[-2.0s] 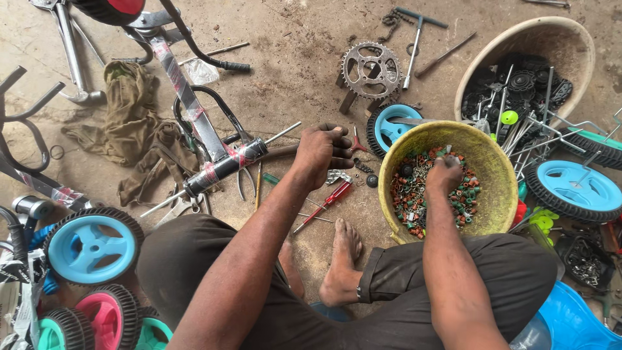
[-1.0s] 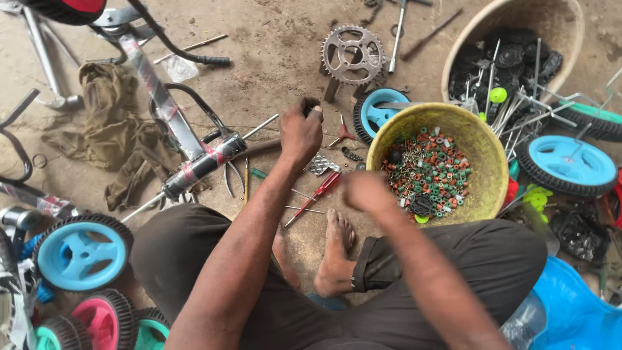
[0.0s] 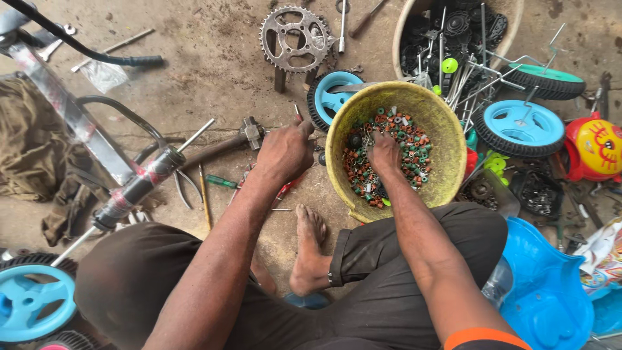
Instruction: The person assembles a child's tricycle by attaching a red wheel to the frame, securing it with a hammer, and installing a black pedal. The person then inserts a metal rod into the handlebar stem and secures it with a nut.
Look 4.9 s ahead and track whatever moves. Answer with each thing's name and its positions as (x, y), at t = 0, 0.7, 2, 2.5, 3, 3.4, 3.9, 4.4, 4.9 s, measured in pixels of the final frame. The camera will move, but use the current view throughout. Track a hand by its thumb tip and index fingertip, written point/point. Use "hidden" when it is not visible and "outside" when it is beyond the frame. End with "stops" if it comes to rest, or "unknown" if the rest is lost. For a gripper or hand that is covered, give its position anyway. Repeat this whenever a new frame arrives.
small metal washers and nuts: hidden hidden (308, 136) (315, 129) (310, 134) (319, 141) (284, 133) hidden hidden
left hand: (312, 143)/(307, 133) (310, 143)/(302, 136) (309, 121)/(306, 119) (308, 118)/(307, 116) (315, 133)/(316, 127) (317, 141)/(318, 130) (273, 120)/(276, 123) (144, 107)/(151, 108) (160, 109)/(163, 112)
right hand: (370, 150)/(373, 137) (389, 135)/(387, 129) (320, 132)/(311, 127) (319, 138)/(316, 116) (405, 126)/(411, 117) (323, 139)/(320, 131) (299, 128)/(294, 123) (235, 115)/(224, 111) (219, 109)/(212, 92)

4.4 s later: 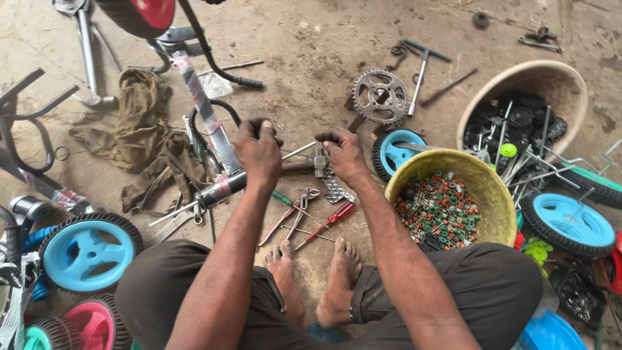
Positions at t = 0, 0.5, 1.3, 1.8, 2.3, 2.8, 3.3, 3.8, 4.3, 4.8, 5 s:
tricycle frame with red wheel: (211, 123) (211, 123) (211, 123) (211, 123) (211, 123) (211, 123) (211, 123) (212, 128) (217, 128) (224, 123) (224, 123)
white plastic spacer: hidden hidden hidden hidden hidden hidden (381, 149) (315, 139) (301, 153) (311, 144) (311, 144)
left hand: (267, 119)/(271, 122) (276, 124)/(276, 127) (265, 110)/(268, 110) (404, 166)/(401, 166) (414, 175)/(408, 183) (397, 148)/(395, 161) (320, 110)/(318, 115) (292, 151)/(288, 155) (293, 159)/(288, 157) (309, 108)/(306, 113) (400, 100)/(402, 111)
right hand: (326, 144)/(319, 138) (318, 136)/(317, 121) (304, 141)/(305, 137) (463, 184)/(462, 181) (423, 243)/(422, 236) (407, 235)/(415, 234) (383, 153)/(382, 146) (319, 137)/(318, 131) (305, 146)/(306, 147) (357, 122)/(345, 133) (410, 134)/(410, 126)

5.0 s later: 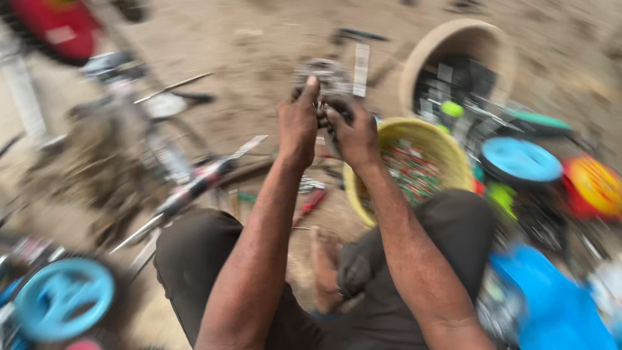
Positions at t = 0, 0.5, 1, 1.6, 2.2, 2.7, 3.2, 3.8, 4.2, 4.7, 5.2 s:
green plastic spacer: hidden hidden hidden hidden hidden hidden hidden (399, 178) (402, 160) (263, 111) hidden
left hand: (311, 81)/(318, 91) (444, 99)/(455, 113) (440, 98)/(461, 109) (446, 109)/(465, 116) (356, 127)/(357, 117) (326, 140)/(329, 133) (331, 171)/(335, 164) (364, 200)/(372, 188) (365, 180)/(367, 170) (204, 136)/(194, 128) (99, 231)/(112, 251)
right hand: (329, 111)/(327, 104) (442, 131)/(449, 111) (432, 112)/(438, 107) (439, 107)/(435, 113) (449, 139)/(446, 131) (411, 179)/(409, 174) (400, 183)/(402, 178) (394, 184)/(396, 174) (402, 148)/(397, 146) (265, 117)/(266, 108) (249, 127)/(250, 122)

